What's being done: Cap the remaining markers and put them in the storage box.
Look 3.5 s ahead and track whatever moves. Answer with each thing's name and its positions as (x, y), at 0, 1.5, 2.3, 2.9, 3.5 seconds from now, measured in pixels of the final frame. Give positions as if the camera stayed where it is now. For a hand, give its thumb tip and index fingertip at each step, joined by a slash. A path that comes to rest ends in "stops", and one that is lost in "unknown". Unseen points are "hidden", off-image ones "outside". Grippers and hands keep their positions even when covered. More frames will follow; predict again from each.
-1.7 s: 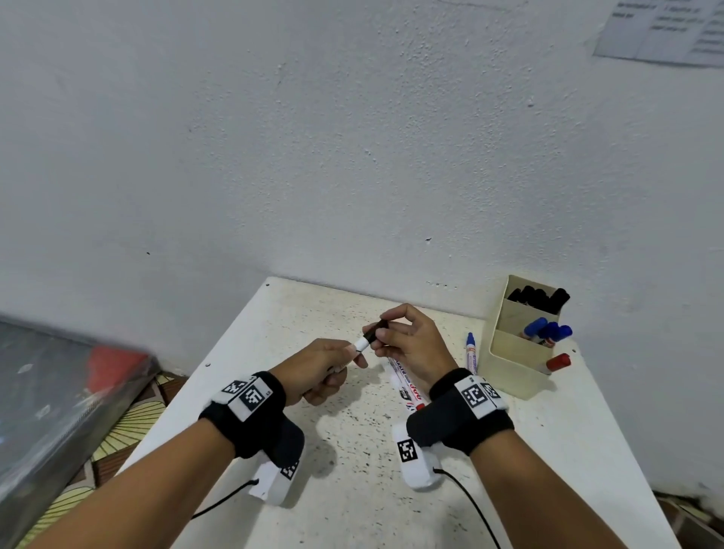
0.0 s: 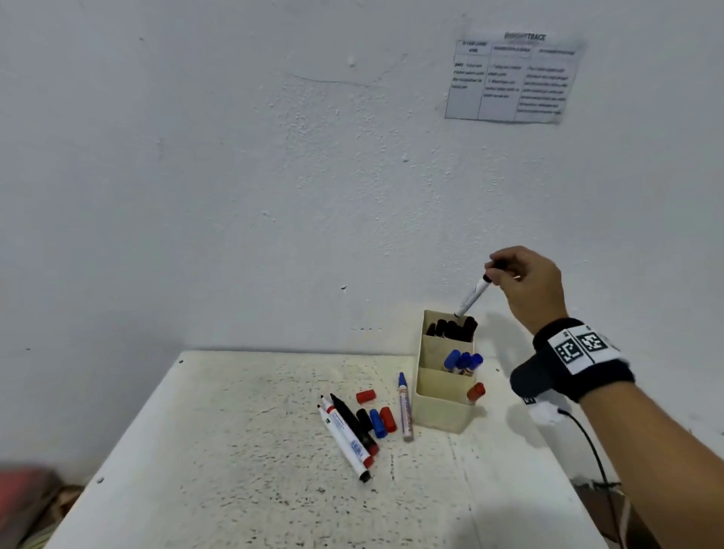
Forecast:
blue and white marker: (405, 408) (405, 408) (397, 416) (301, 401) (303, 408)
blue marker cap: (377, 423) (377, 424) (373, 428) (375, 423) (346, 363)
right hand: (491, 275)/(490, 263) (358, 436)/(368, 411) (405, 435)/(412, 422) (383, 423)/(374, 394) (334, 378)/(345, 353)

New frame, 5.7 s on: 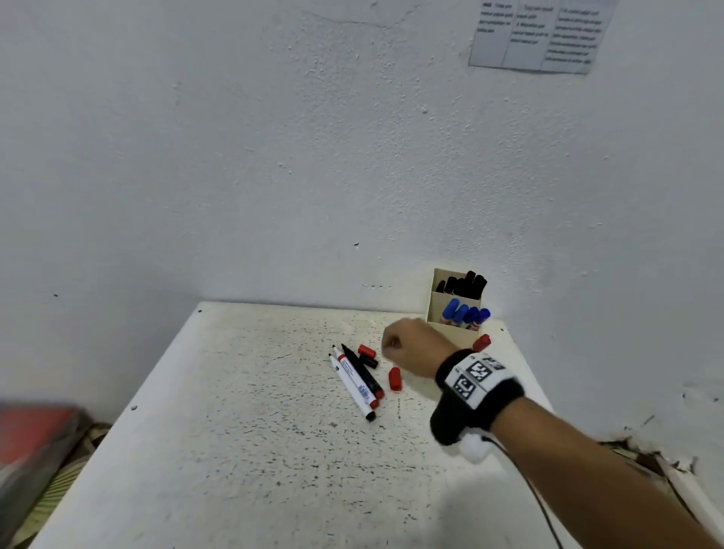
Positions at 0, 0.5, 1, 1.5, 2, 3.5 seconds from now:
black marker with red end: (363, 371) (351, 351) (304, 342) (319, 355) (312, 357) (310, 351)
red marker cap: (395, 379) (393, 374) (391, 370) (339, 342) (331, 344) (339, 340)
right hand: (383, 348)/(382, 354) (358, 361)/(364, 367) (392, 373)/(394, 371) (340, 327)/(347, 329) (334, 339)/(335, 332) (337, 350)/(335, 335)

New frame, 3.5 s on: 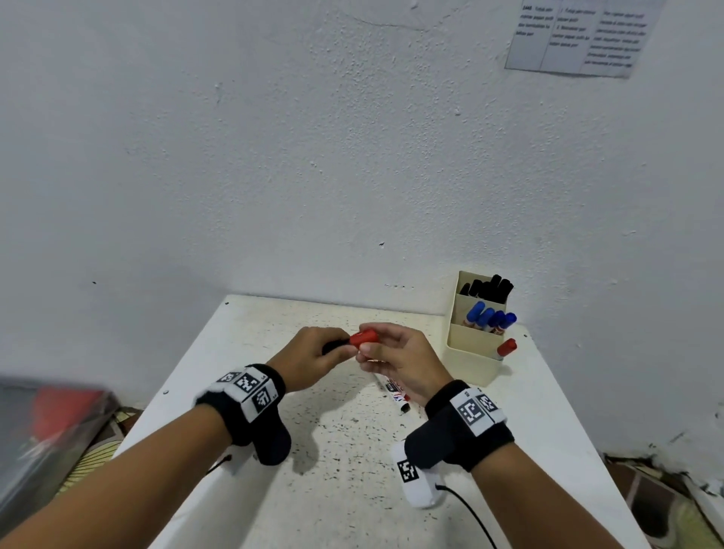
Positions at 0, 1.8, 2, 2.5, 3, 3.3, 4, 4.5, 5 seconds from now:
black marker with red end: (334, 346) (485, 352) (485, 352) (485, 352) hidden hidden hidden hidden hidden
red marker cap: (364, 337) (495, 343) stops
red and white marker: (395, 389) (395, 389) (386, 362) (303, 341) (297, 355) (310, 353) (325, 366) (312, 371) (298, 371)
black marker cap: (390, 361) (390, 361) (390, 360) (390, 360) (367, 317) (359, 329) (366, 328) (365, 342) (358, 369)
left hand: (357, 347)/(350, 355) (223, 328)/(222, 316) (307, 326)/(306, 336) (327, 332)/(327, 341) (325, 359)/(332, 362) (338, 356)/(345, 363) (349, 358)/(348, 370) (346, 360)/(352, 379) (342, 371)/(330, 389)
right hand: (362, 347)/(360, 332) (399, 375)/(401, 376) (396, 366)/(400, 368) (385, 349)/(392, 346) (368, 319)/(366, 309) (357, 326)/(360, 324) (360, 328)/(368, 325) (364, 348)/(366, 336) (351, 370)/(350, 371)

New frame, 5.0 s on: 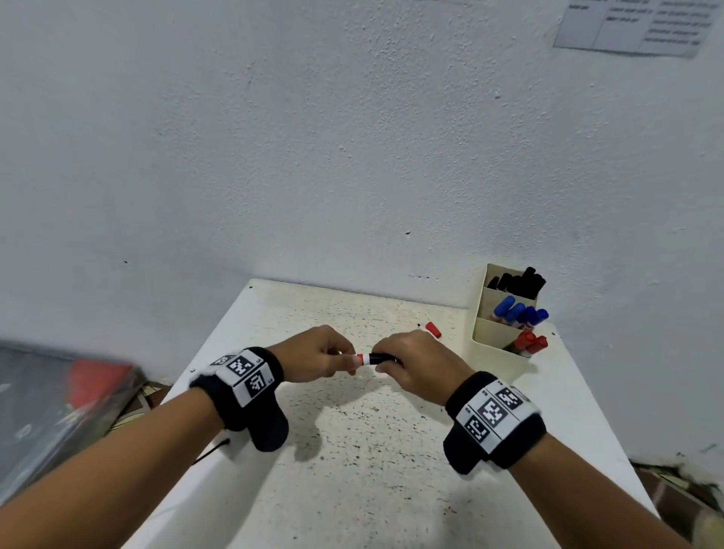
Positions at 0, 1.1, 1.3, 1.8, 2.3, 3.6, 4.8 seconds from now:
red and white marker: (353, 360) (320, 356) (325, 345) (307, 332) (319, 321) (343, 347) (489, 304)
red marker cap: (433, 329) (433, 329) (433, 329) (408, 308) (389, 291) (347, 334) (533, 286)
left hand: (367, 360)/(354, 377) (323, 353)/(316, 374) (330, 342)/(323, 363) (311, 324)/(309, 345) (319, 299)/(326, 308) (343, 344)/(339, 363) unknown
right hand: (375, 360)/(374, 360) (395, 354)/(393, 350) (404, 314)/(409, 309) (420, 313)/(425, 318) (408, 297)/(402, 292) (356, 339)/(353, 342) (509, 295)/(512, 279)

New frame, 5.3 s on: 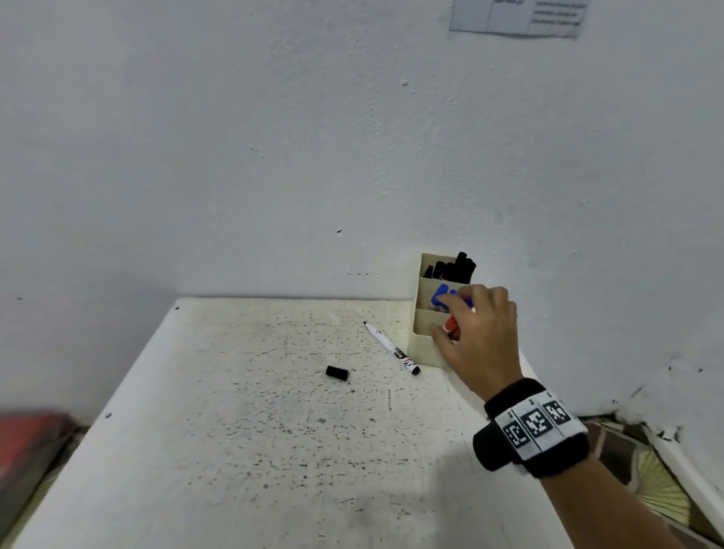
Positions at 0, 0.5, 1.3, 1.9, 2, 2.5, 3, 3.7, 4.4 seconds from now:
red and white marker: (434, 313) (444, 329) stops
black marker cap: (337, 372) (337, 372) (328, 380) (289, 335) (293, 330) (330, 342) (329, 349) (292, 367) (302, 365)
red marker cap: (451, 302) (453, 322) stops
white marker with black tip: (391, 348) (374, 331) (258, 367) (265, 358) (267, 355) (264, 367) (264, 378) (279, 373) (284, 370)

